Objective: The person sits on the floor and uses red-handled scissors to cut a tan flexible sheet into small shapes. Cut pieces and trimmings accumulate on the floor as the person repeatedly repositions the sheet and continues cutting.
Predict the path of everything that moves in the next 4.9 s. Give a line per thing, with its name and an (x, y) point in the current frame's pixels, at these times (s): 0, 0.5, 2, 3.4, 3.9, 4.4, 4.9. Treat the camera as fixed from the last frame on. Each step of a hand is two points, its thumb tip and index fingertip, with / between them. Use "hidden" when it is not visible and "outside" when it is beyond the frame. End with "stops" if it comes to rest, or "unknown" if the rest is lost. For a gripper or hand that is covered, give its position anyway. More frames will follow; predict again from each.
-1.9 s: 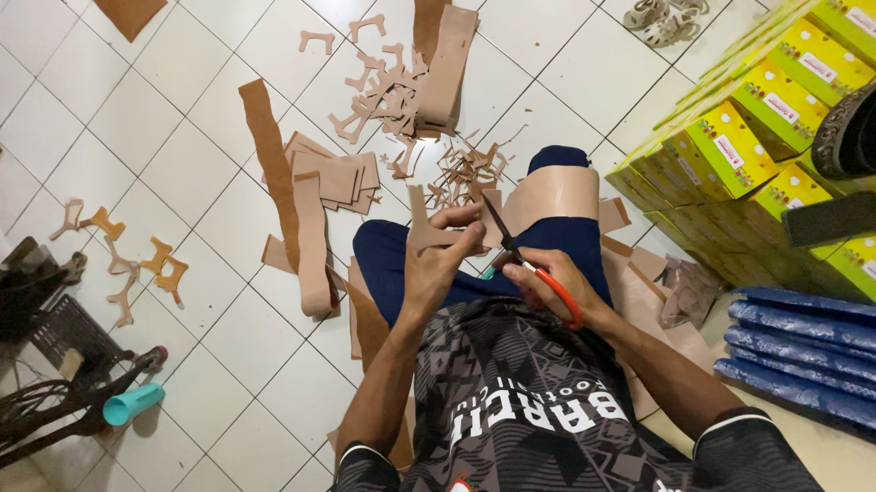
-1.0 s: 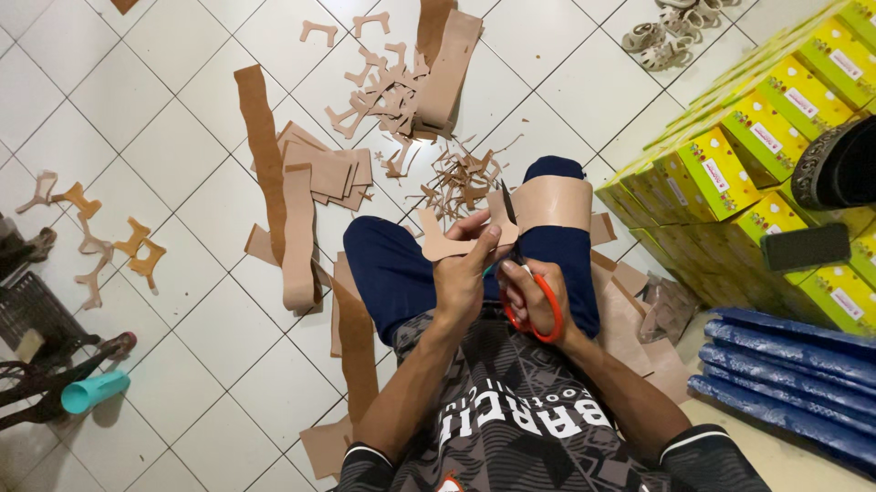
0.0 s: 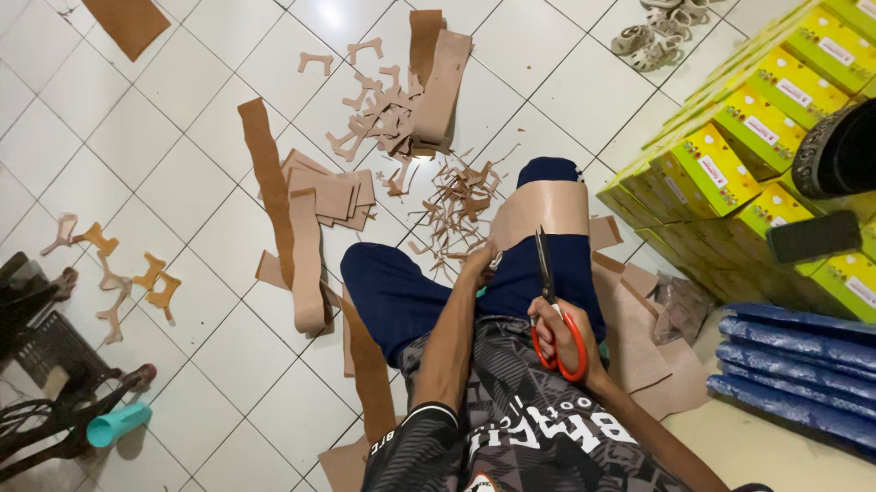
red-handled scissors: (552, 303) (527, 300) (487, 293) (465, 298) (466, 288) (485, 293) (498, 292)
long tan sheet strip: (539, 212) (490, 206) (485, 221) (477, 233) (487, 232) (486, 228) (523, 224)
left hand: (498, 227)/(504, 247) (441, 218)/(440, 218) (461, 252)/(453, 241) (404, 264)/(392, 244) (412, 270)/(400, 252) (422, 268)/(410, 250) (442, 236)/(431, 204)
right hand: (542, 302)/(534, 318) (515, 298)/(510, 314) (480, 289)/(471, 298) (463, 296)/(448, 309) (465, 281)/(446, 299) (470, 292)/(483, 315) (489, 293)/(481, 302)

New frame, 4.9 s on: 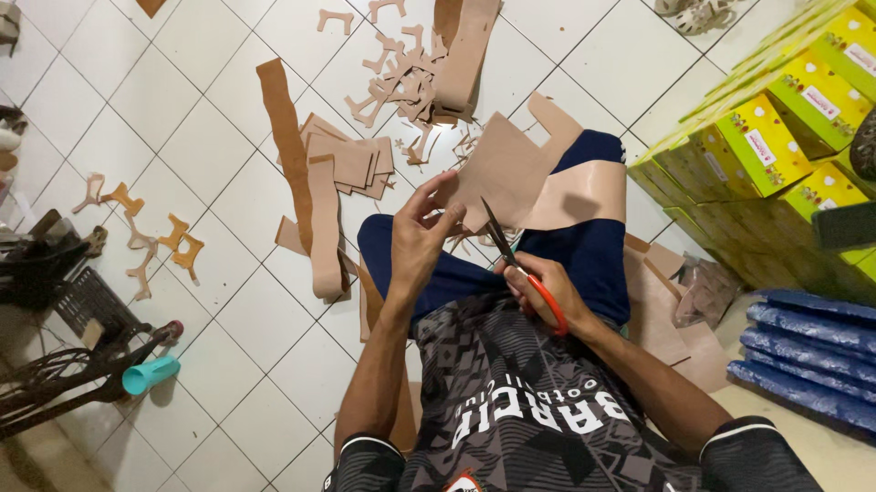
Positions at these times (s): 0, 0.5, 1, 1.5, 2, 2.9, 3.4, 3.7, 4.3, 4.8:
long tan sheet strip: (547, 198) (554, 199) (554, 198) (567, 200) (555, 199) (551, 200) (546, 203) (548, 202) (537, 205) (528, 206)
U-shaped tan cutout: hidden hidden hidden (496, 248) (497, 243) (498, 252) (493, 254) (503, 260) (502, 268) (510, 253)
left hand: (463, 209)/(453, 175) (472, 214)/(465, 180) (465, 211)/(461, 187) (481, 229)/(482, 213) (483, 235)/(481, 227) (485, 236)/(477, 209) (479, 231)/(467, 199) (486, 241)/(471, 210) (467, 233)/(463, 209) (464, 239)/(459, 217)
right hand: (508, 269)/(500, 277) (509, 272)/(502, 277) (506, 281)/(523, 294) (510, 271)/(511, 289) (512, 271)/(502, 285) (504, 276)/(510, 294) (504, 283)/(508, 300) (510, 275)/(498, 279) (499, 286)/(487, 282) (496, 278)/(483, 289)

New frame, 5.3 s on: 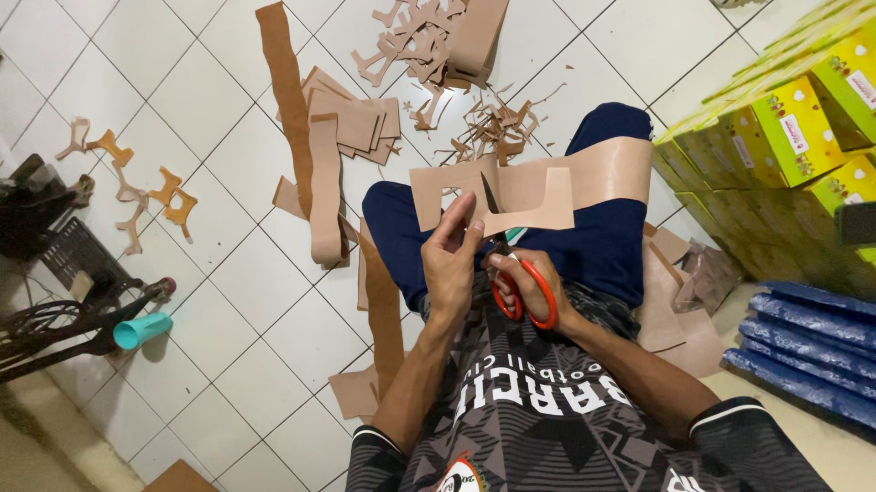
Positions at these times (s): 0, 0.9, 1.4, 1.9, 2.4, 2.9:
red-handled scissors: (505, 251) (505, 254) (499, 257) (518, 257) (519, 264) (548, 208)
long tan sheet strip: (541, 183) (547, 180) (546, 180) (596, 172) stops
U-shaped tan cutout: (520, 219) (494, 242) (431, 270) (424, 274) (432, 279) (500, 228)
left hand: (480, 224)/(468, 195) (460, 225)/(460, 194) (420, 244)/(438, 220) (443, 225)/(442, 217) (455, 231)/(454, 222) (488, 227)/(489, 212)
right hand: (497, 255)/(490, 276) (497, 264)/(494, 271) (490, 269)/(510, 288) (506, 266)/(494, 263) (509, 273)/(506, 277) (537, 205)/(524, 217)

